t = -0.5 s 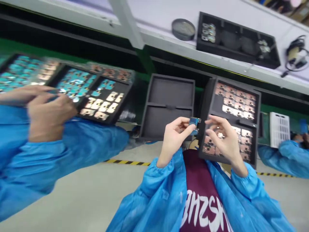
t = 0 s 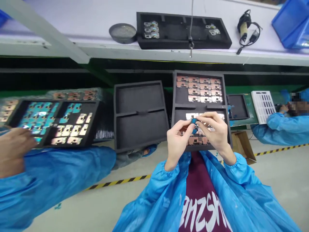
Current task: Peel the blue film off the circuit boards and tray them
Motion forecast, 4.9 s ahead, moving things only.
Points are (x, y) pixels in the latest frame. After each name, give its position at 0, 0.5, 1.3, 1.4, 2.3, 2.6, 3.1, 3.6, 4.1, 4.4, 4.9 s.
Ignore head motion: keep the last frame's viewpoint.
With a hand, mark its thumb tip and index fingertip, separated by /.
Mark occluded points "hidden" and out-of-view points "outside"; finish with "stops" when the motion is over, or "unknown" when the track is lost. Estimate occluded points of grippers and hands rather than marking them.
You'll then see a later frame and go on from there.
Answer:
small copper circuit board: (194, 125) (209, 128) (210, 117) (211, 117) (216, 122) (217, 122) (216, 122) (217, 122) (214, 123) (212, 123) (210, 122)
blue protective film piece: (194, 124) (209, 128) (217, 125) (217, 124) (218, 128) (220, 129) (221, 130) (220, 130) (216, 130) (213, 132) (233, 137)
left hand: (194, 125)/(195, 122) (209, 128)/(206, 123) (213, 117)/(207, 115) (213, 117)/(208, 115) (218, 123)/(213, 121) (218, 124)/(213, 121) (218, 125)/(213, 122) (219, 125)/(213, 122) (217, 123)/(210, 124) (215, 121)/(208, 125) (212, 119)/(206, 122)
right hand: (198, 122)/(194, 119) (214, 127)/(209, 125) (221, 131)/(220, 129) (221, 130)/(220, 127) (218, 127)/(219, 127) (219, 127)/(220, 129) (219, 128)/(219, 130) (219, 128)/(220, 132) (217, 129)/(215, 132) (215, 137)/(213, 137) (235, 134)/(238, 132)

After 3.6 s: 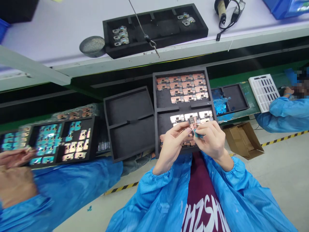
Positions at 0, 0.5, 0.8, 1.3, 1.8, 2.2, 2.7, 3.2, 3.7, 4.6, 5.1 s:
small copper circuit board: (193, 124) (191, 125) (188, 125) (189, 124) (186, 118) (190, 119) (191, 123) (194, 123) (196, 126) (197, 129) (195, 127)
blue protective film piece: (196, 133) (193, 134) (191, 135) (214, 138) (219, 104) hidden hidden hidden hidden hidden hidden
left hand: (193, 128)/(192, 123) (192, 125)/(189, 127) (190, 123)/(186, 128) (189, 121)/(185, 124) (192, 121)/(183, 119) (191, 121)/(188, 118) (194, 125)/(191, 124) (195, 127)/(193, 127) (196, 130)/(194, 130) (197, 133)/(194, 132) (197, 131)/(192, 132)
right hand: (196, 131)/(195, 135) (194, 132)/(191, 136) (194, 140)/(191, 141) (217, 133)/(218, 132) (215, 98)/(217, 98) (219, 103)/(216, 97) (196, 125)/(195, 124) (198, 125)/(198, 125) (198, 126)/(199, 129) (199, 126)/(199, 133) (204, 128)/(203, 127)

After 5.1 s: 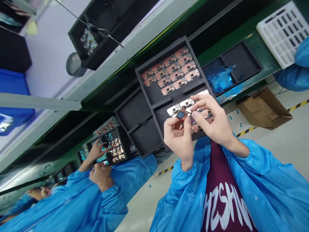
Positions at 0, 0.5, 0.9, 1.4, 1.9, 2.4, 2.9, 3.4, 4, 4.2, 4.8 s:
small copper circuit board: (182, 114) (184, 118) (186, 116) (186, 116) (187, 116) (187, 115) (188, 113) stops
left hand: (188, 117)/(182, 120) (187, 117)/(184, 121) (188, 119)/(186, 118) (188, 120)/(186, 120) (188, 120)/(187, 121) (189, 118)/(187, 120) stops
right hand: (192, 113)/(192, 111) (189, 116)/(190, 118) (190, 115)/(192, 117) (189, 114)/(193, 118) (192, 115)/(195, 119) (190, 114)/(193, 118) (190, 112)/(195, 117) stops

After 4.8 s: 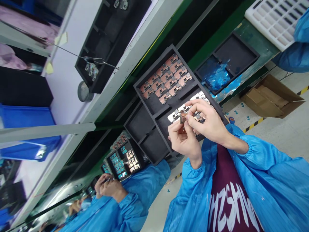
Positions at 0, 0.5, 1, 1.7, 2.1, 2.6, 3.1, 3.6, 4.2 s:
left hand: (186, 121)/(185, 123) (185, 122)/(185, 123) (185, 120)/(184, 124) (186, 118)/(187, 121) (182, 118)/(185, 119) (182, 119)/(184, 119) (180, 118)/(182, 118) (175, 119)/(178, 116) (178, 121)/(180, 118)
right hand: (188, 117)/(190, 120) (187, 117)/(190, 119) (190, 113)/(189, 109) (186, 118)/(191, 120) (184, 116)/(188, 119) (183, 115)/(189, 118) (186, 109)/(187, 118) (184, 118)/(182, 117) (187, 116)/(185, 116)

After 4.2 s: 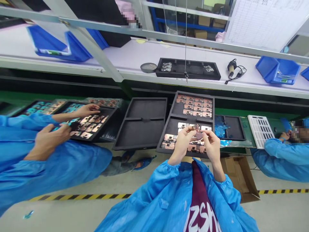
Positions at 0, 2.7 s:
small copper circuit board: (198, 131) (62, 112)
left hand: (198, 131)/(197, 131) (57, 112)/(58, 113)

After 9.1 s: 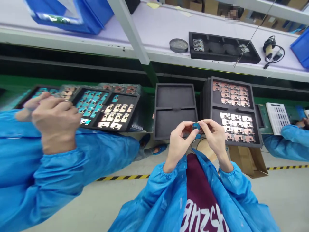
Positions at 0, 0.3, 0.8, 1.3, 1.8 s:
circuit board with blue film: (196, 129) (194, 129) (194, 126) (197, 127) (183, 127)
left hand: (197, 129)/(196, 126) (196, 128)/(195, 128) (194, 129)/(195, 126) (184, 132)/(189, 125) (165, 130)/(171, 123)
right hand: (200, 122)/(197, 125) (198, 123)/(196, 126) (199, 125)/(194, 123) (194, 129)/(189, 126) (176, 130)/(166, 127)

